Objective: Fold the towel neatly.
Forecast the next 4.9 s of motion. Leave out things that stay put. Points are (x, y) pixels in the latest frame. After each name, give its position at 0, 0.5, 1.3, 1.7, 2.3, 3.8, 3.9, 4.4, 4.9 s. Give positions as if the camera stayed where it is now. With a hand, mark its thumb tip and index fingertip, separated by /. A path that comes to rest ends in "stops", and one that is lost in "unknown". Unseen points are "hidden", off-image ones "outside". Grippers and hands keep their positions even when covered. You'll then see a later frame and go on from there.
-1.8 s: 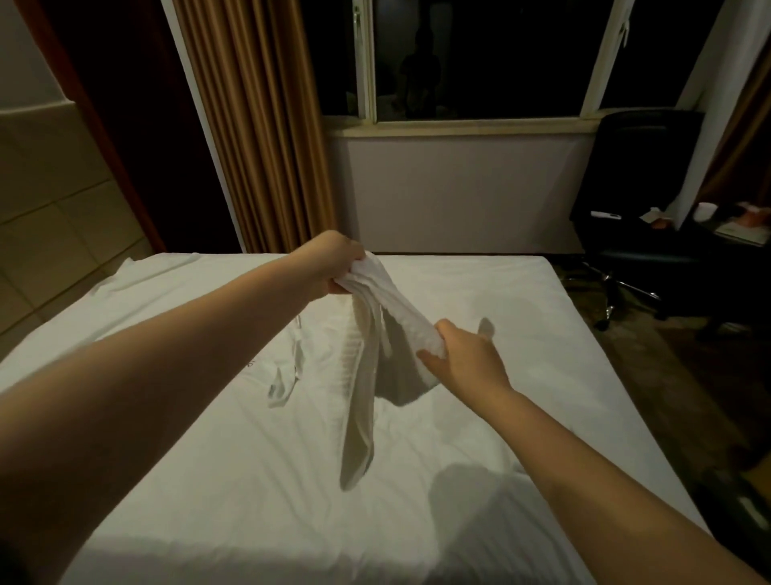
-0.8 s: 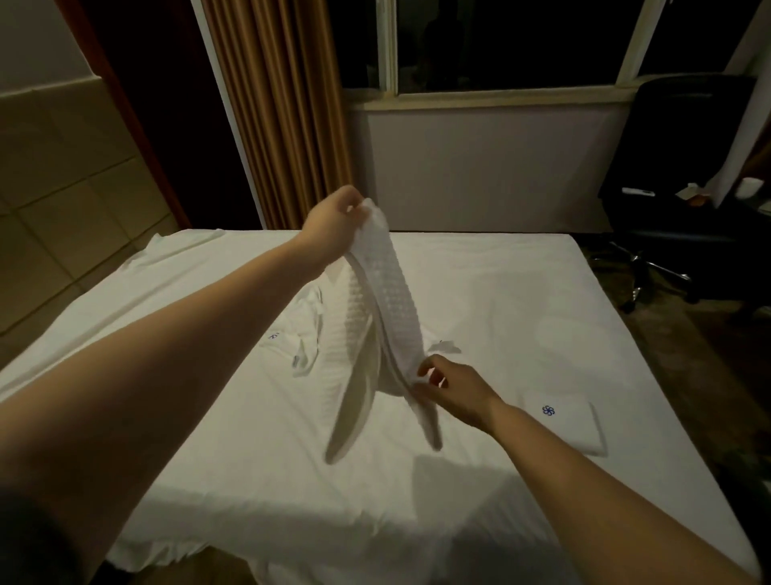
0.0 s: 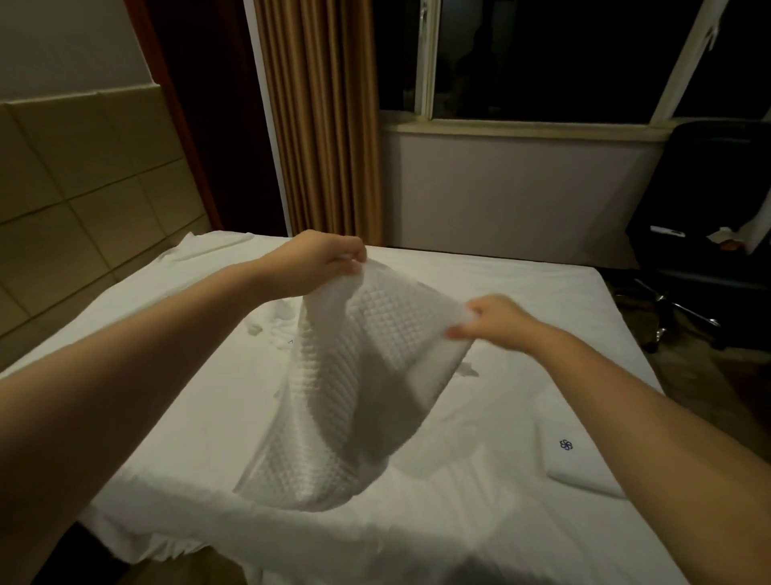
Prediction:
white waffle-textured towel: (361, 380) (423, 327) (490, 304) (456, 465) (451, 456) (447, 457) (454, 446) (493, 382) (474, 404)
left hand: (358, 260)/(363, 268) (355, 257)/(358, 261) (427, 299)/(425, 299) (412, 484)/(407, 484) (410, 414)/(408, 417) (422, 457)/(388, 461) (430, 450)/(407, 453) (463, 386)/(447, 387) (415, 412)/(389, 399)
right hand: (442, 330)/(467, 334) (462, 261)/(488, 265) (536, 315)/(543, 315) (519, 518)/(519, 520) (487, 425)/(491, 419) (471, 465)/(490, 464) (477, 451)/(497, 449) (517, 388)/(527, 385) (463, 373)/(464, 359)

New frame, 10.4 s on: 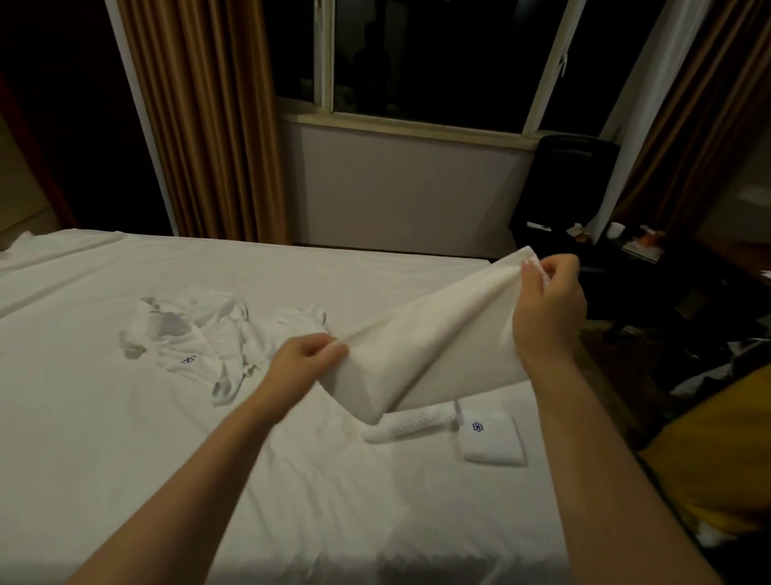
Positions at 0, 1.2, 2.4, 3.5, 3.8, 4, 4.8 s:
white towel with blue flower: (434, 344) (366, 350) (372, 374) (384, 370) (384, 384) (381, 399) (357, 371)
left hand: (347, 347)/(344, 366) (262, 308)/(274, 316) (327, 336)/(326, 337) (305, 340)/(292, 361) (362, 359)/(347, 308) (384, 363)/(372, 325) (258, 308)/(268, 305)
right hand: (534, 256)/(533, 266) (468, 311)/(459, 307) (379, 312)/(385, 330) (420, 313)/(423, 332) (397, 322)/(406, 342) (379, 335)/(388, 349) (456, 326)/(453, 322)

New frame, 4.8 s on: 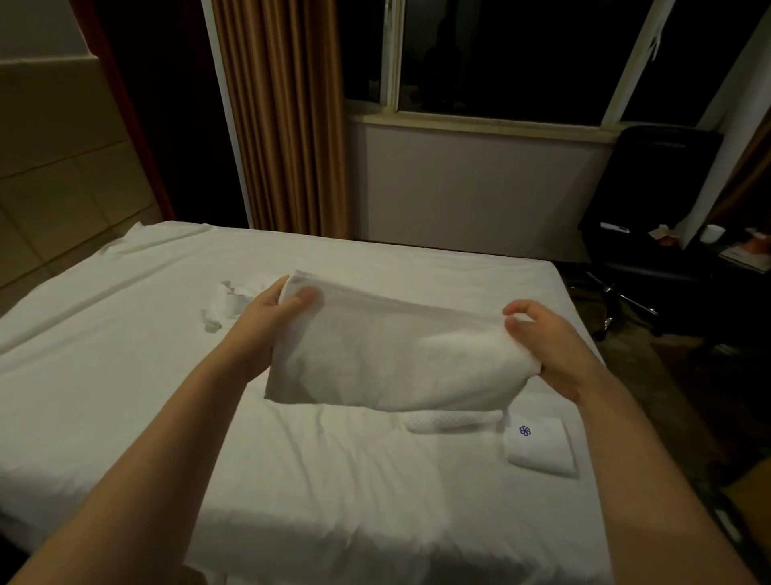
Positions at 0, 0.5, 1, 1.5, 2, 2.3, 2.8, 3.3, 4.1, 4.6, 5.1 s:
white towel with blue flower: (398, 350) (397, 346) (407, 364) (452, 368) (535, 388) (554, 407) (545, 427) (530, 434) (524, 439) stops
white towel with red flower: (349, 337) (349, 337) (349, 337) (349, 337) (349, 337) (349, 337) (349, 337) (349, 337) (349, 337) (338, 331) (291, 381)
left hand: (313, 285)/(322, 283) (341, 293)/(359, 303) (376, 295)/(408, 291) (435, 339)/(445, 324) (513, 381)/(506, 378) (531, 401)/(523, 387) (535, 439)/(518, 419) (514, 445)/(496, 418) (342, 419)/(330, 413) (349, 418)/(339, 413) (278, 329)/(294, 329)
right hand: (499, 317)/(495, 312) (450, 325)/(449, 307) (398, 294)/(392, 296) (488, 303)/(485, 281) (560, 357)/(558, 365) (578, 390)/(575, 398) (558, 432)/(575, 426) (549, 440)/(556, 423) (362, 393)/(362, 376) (339, 353)/(336, 351) (276, 340)/(271, 324)

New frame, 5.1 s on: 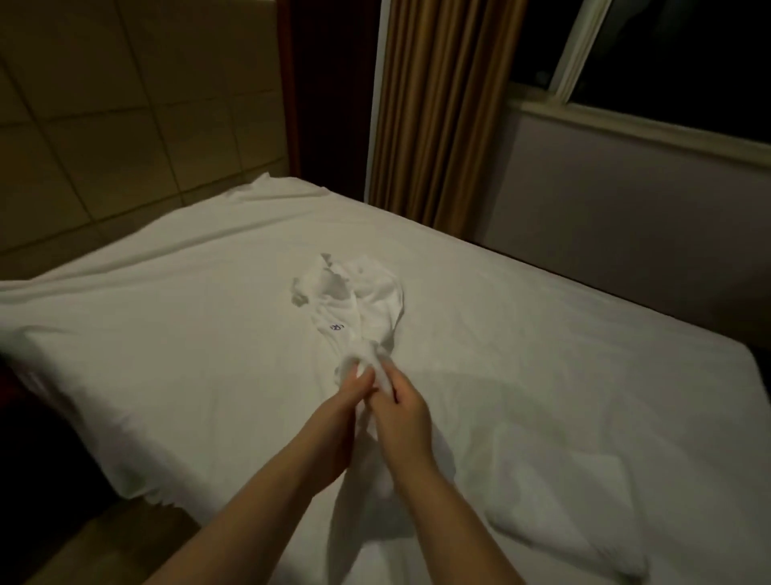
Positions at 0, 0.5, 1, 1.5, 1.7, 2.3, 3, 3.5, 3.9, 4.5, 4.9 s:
white towel with red flower: (367, 422) (385, 430) (442, 414) (464, 453) (478, 464) (488, 367) (454, 472) (415, 437) (521, 423) (526, 482) (501, 452)
left hand: (373, 365)/(393, 367) (388, 301)/(420, 257) (414, 105)/(429, 123) (538, 144)/(527, 172) (504, 235)/(511, 231) (306, 363)/(327, 360) (447, 300)/(456, 294) (450, 279)/(487, 275) (588, 341)/(545, 294) (576, 387)/(561, 387) (509, 359)/(499, 375)
right hand: (366, 377)/(365, 350) (443, 278)/(498, 196) (649, 255)/(624, 264) (522, 211)/(526, 259) (537, 216)/(533, 261) outside (607, 299)/(589, 226) (485, 249)/(491, 185) (614, 199)/(587, 191) (651, 303)/(623, 333) (608, 311)/(598, 337)

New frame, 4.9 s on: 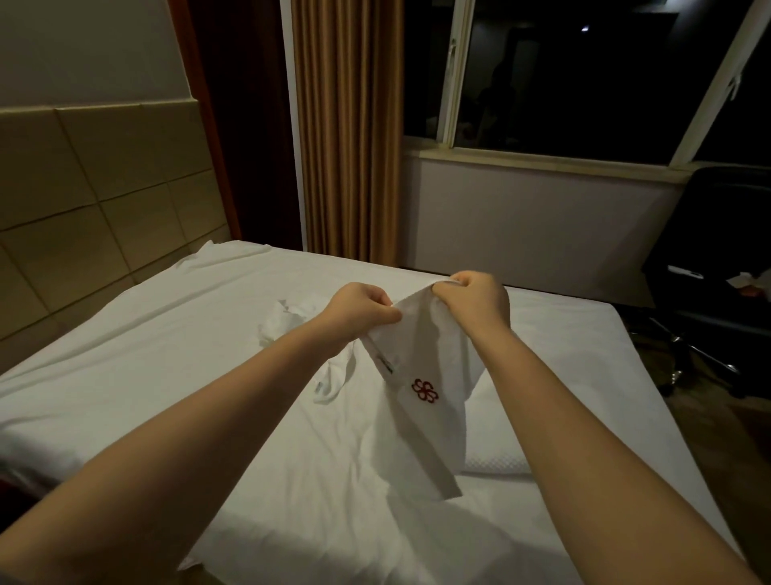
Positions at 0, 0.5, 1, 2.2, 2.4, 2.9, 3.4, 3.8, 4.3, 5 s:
white towel with red flower: (422, 380) (378, 420) (380, 427) (385, 416) (385, 416) (370, 416) (380, 391) (342, 390) (307, 397) (327, 374)
left hand: (400, 313)/(394, 319) (386, 328)/(387, 330) (350, 319)/(340, 336) (345, 301)/(356, 309) (331, 278)/(349, 284) (373, 302)/(373, 302) (362, 264)/(353, 270) (277, 266)/(272, 274) (208, 292)/(193, 307) (209, 307)/(203, 312)
right hand: (441, 283)/(440, 296) (385, 345)/(386, 340) (362, 312)/(376, 336) (377, 291)/(384, 309) (379, 290)/(386, 307) (385, 296)/(400, 325) (411, 361)/(423, 369) (442, 383)/(473, 392) (445, 341)/(450, 344) (446, 257)/(454, 259)

